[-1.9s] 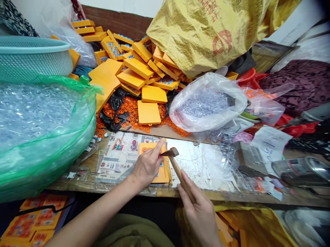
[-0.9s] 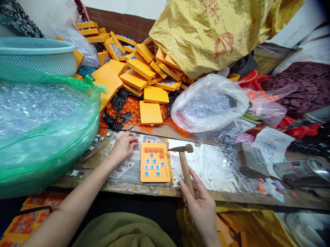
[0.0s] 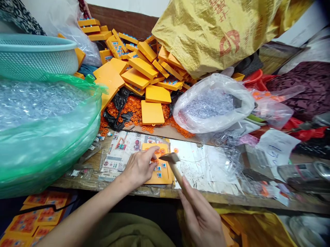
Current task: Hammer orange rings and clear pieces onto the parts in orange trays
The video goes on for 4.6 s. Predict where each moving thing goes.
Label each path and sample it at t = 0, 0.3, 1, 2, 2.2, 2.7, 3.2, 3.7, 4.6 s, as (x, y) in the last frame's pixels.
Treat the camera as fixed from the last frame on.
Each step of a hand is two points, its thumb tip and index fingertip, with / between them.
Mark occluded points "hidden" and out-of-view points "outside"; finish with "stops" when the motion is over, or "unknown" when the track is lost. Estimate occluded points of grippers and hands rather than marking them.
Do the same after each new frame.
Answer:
wooden-handled hammer: (180, 179) (179, 178) (186, 170) (185, 175) (189, 171) (187, 173) (174, 185) (175, 185) (191, 176)
left hand: (154, 162)/(160, 150) (151, 155)/(156, 146) (135, 147)/(139, 146) (147, 147)/(150, 142) (153, 133)/(157, 133) (140, 149)/(144, 146) (153, 168)/(156, 155) (152, 168)/(154, 152) (132, 148)/(136, 146)
right hand: (181, 196)/(178, 177) (180, 193)/(180, 177) (181, 181)/(188, 167) (181, 191)/(184, 175) (184, 180)/(193, 167) (184, 185)/(189, 171) (183, 205)/(178, 185) (180, 204)/(177, 185) (185, 188)/(192, 174)

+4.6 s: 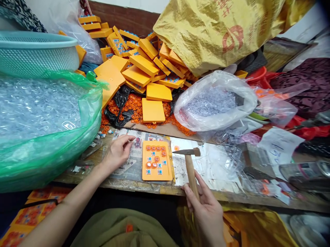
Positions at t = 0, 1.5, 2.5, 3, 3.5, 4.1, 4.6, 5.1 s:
wooden-handled hammer: (191, 174) (195, 180) (176, 171) (194, 177) (194, 185) (194, 169) stops
left hand: (133, 145)/(137, 143) (134, 233)/(143, 234) (163, 177)/(168, 159) (158, 166)/(161, 145) (158, 166)/(160, 147) (138, 123)/(140, 122) (144, 125)/(143, 125) (132, 153)/(129, 157)
right hand: (185, 186)/(193, 172) (188, 187)/(197, 172) (167, 175)/(168, 163) (190, 191)/(193, 176) (193, 203)/(192, 185) (190, 177)/(197, 165) stops

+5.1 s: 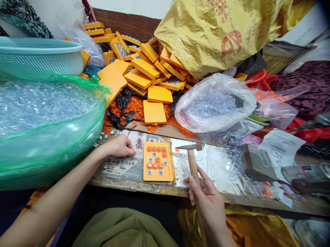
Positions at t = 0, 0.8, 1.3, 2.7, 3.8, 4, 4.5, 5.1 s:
wooden-handled hammer: (194, 170) (190, 175) (172, 190) (199, 178) stops
orange tray with blue parts: (157, 162) (157, 162) (157, 162) (158, 161) (161, 170) (159, 168) (158, 169) (160, 179)
small orange ring: hidden (136, 158) (148, 172) (151, 171) (151, 184) (151, 181) (148, 181) (151, 195)
left hand: (133, 153)/(130, 157) (138, 160)/(139, 157) (147, 173)/(148, 165) (152, 160)/(143, 147) (154, 160)/(156, 153) (153, 159)/(154, 152) (151, 159)/(155, 154) (155, 164)/(159, 159)
right hand: (189, 177)/(196, 165) (187, 186)/(192, 171) (180, 210)/(177, 189) (170, 172)/(168, 163) (196, 161)/(188, 152) (180, 178)/(172, 164) (182, 189)/(173, 175) (163, 172)/(157, 169)

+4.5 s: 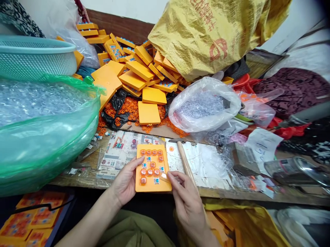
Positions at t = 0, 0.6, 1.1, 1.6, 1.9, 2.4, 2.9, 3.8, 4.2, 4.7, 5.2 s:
orange tray with blue parts: (153, 168) (155, 177) (155, 177) (157, 175) (154, 167) (156, 168) (154, 163) (151, 162) (151, 163) (149, 161) (148, 161)
small orange ring: (143, 180) (146, 193) (145, 194) (147, 191) (142, 182) hidden hidden hidden hidden hidden hidden
left hand: (147, 158)/(150, 154) (150, 163)/(154, 158) (153, 163)/(154, 158) (151, 159)/(154, 156) (150, 165)/(150, 155) (159, 191)/(152, 159) (163, 186)/(154, 160) (156, 176)/(148, 158) (156, 177)/(148, 159) (155, 172)/(147, 156) (156, 173)/(146, 158)
right hand: (176, 187)/(168, 173) (158, 170)/(152, 167) (161, 167)/(164, 153) (184, 159)/(189, 146) (212, 162)/(205, 158) (207, 151)/(206, 146) (169, 177)/(174, 172) (193, 116)/(193, 109) (197, 110)/(194, 107) (169, 152)/(164, 147) (159, 165)/(159, 158)

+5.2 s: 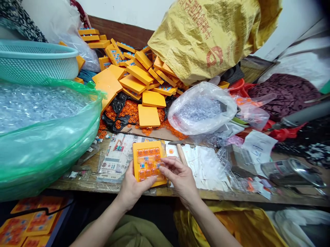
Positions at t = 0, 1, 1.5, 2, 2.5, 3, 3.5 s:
orange tray with blue parts: (150, 163) (151, 163) (155, 147) (154, 156) (153, 166) (152, 166) (154, 169)
right hand: (160, 167)/(160, 161) (155, 156)/(166, 142) (52, 127)/(45, 122) (47, 113)/(48, 114) (153, 143)/(153, 138) (150, 172)/(148, 169) (147, 170)/(162, 154)

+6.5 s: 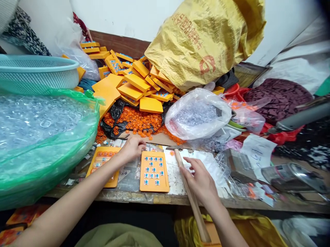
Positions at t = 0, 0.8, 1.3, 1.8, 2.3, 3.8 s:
wooden-handled hammer: (188, 187) (171, 168) (182, 173) (180, 173) (169, 172) (181, 172)
left hand: (143, 146)/(145, 148) (146, 159)/(149, 145) (151, 140)/(155, 139) (152, 143)/(155, 143) (150, 158)/(156, 143) (155, 158)/(160, 147)
right hand: (181, 166)/(179, 159) (173, 184)/(168, 164) (175, 175)/(183, 163) (174, 176)/(181, 164) (175, 186)/(171, 168) (179, 184)/(179, 165)

